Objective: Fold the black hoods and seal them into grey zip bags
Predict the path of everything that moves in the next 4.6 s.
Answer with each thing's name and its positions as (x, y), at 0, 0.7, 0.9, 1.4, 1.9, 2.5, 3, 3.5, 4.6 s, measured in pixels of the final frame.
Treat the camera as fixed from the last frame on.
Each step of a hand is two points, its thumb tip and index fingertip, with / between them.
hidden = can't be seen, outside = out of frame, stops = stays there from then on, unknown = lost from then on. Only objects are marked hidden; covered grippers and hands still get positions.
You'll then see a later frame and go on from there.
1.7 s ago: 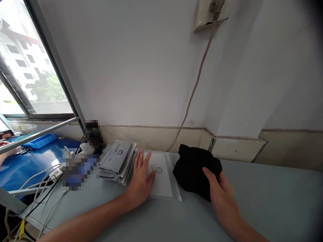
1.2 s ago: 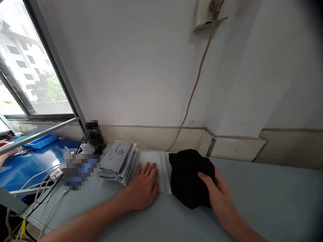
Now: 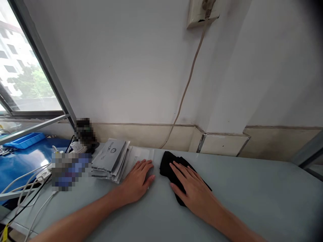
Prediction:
black hood: (181, 175) (176, 183) (176, 183) (176, 184) (175, 183) (175, 183) (175, 183) (190, 174) (215, 189)
left hand: (154, 176)/(155, 168) (154, 177)/(156, 161) (154, 177)/(158, 161) (153, 178)/(158, 165) (154, 178)/(157, 166) unknown
right hand: (171, 183)/(169, 165) (174, 182)/(174, 183) (173, 182)/(175, 184) (172, 181)/(170, 181) (172, 182)/(168, 180) (172, 183)/(168, 180) (173, 181)/(168, 179) (216, 149)/(216, 152) (214, 154)/(221, 154)

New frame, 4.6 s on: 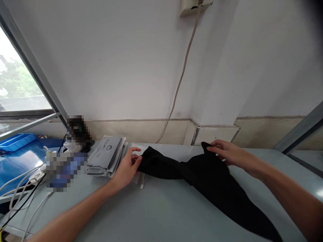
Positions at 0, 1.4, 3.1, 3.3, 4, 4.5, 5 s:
black hood: (207, 179) (195, 182) (200, 180) (202, 187) (199, 186) (194, 180) (199, 203)
left hand: (144, 155)/(142, 152) (155, 177)/(160, 166) (179, 192)/(176, 175) (195, 224)/(193, 201) (174, 205)/(181, 200) (173, 203)/(178, 202) (183, 233)/(182, 223)
right hand: (207, 145)/(213, 146) (191, 167)/(189, 160) unknown

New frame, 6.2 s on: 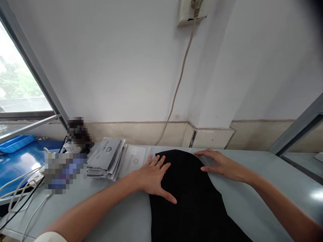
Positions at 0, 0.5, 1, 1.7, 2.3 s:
black hood: (189, 200) (189, 199) (193, 198) (189, 201) (181, 195)
left hand: (176, 202)/(171, 162) (175, 176)/(170, 155) outside/(197, 223) outside/(205, 228) (194, 236)/(190, 191)
right hand: (198, 164)/(194, 154) (201, 149)/(202, 148) (184, 164)/(180, 158) (187, 150)/(181, 146) (186, 196)/(184, 170)

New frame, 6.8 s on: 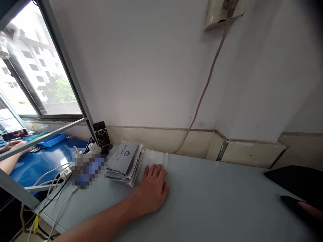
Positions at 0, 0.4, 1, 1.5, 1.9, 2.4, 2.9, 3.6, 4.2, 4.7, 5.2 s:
frosted grey zip bag: (124, 157) (124, 157) (125, 157) (125, 157) (145, 163) (188, 206) (196, 220) (193, 234) (163, 181) (193, 227) (201, 193)
left hand: (167, 183)/(168, 175) (166, 184)/(167, 175) (142, 149)/(136, 140) (136, 155)/(134, 145) (153, 155)/(154, 145) (193, 195)/(193, 180) (194, 206)/(196, 189) (195, 198)/(189, 208) (151, 147)/(149, 156) (182, 180)/(181, 186) (177, 170)/(174, 170)

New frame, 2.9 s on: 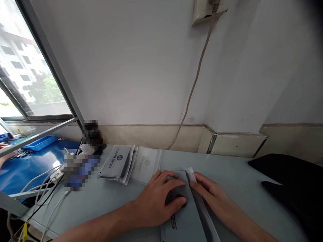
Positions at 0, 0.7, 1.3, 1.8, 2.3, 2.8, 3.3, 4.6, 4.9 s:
frosted grey zip bag: (186, 212) (183, 225) (155, 177) (182, 218) (190, 185) (155, 163) (150, 169) (147, 164) (147, 164)
black hood: hidden hidden hidden hidden (189, 185) (208, 167) (206, 176) (194, 191) (189, 179)
left hand: (183, 199)/(186, 182) (184, 191)/(179, 201) (143, 144)/(141, 153) (173, 174)/(173, 181) (168, 166)/(166, 165) (144, 151)/(145, 156) (160, 175)/(156, 162) (162, 174)/(166, 167) (170, 185)/(173, 183)
right hand: (186, 180)/(186, 189) (181, 192)/(196, 205) (191, 181)/(202, 196) (181, 213)/(180, 216) unknown

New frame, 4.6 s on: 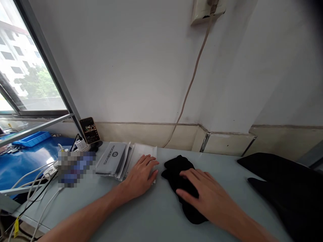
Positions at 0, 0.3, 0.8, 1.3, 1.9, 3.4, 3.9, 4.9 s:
black hood: (186, 187) (182, 175) (192, 180) (188, 189) (192, 202) (196, 204) (203, 206) (190, 204)
left hand: (156, 171)/(160, 165) (163, 181)/(167, 180) (173, 205)/(174, 202) (175, 202)/(177, 199) (181, 216)/(181, 196) (165, 188)/(166, 174) (166, 182)/(172, 172) (164, 183)/(174, 168)
right hand: (179, 188)/(179, 177) (184, 181)/(175, 174) (202, 161)/(197, 154) (197, 172)/(194, 179) (186, 188)/(181, 184) (205, 160)/(205, 164) (210, 168)/(209, 164) (207, 167)/(209, 168)

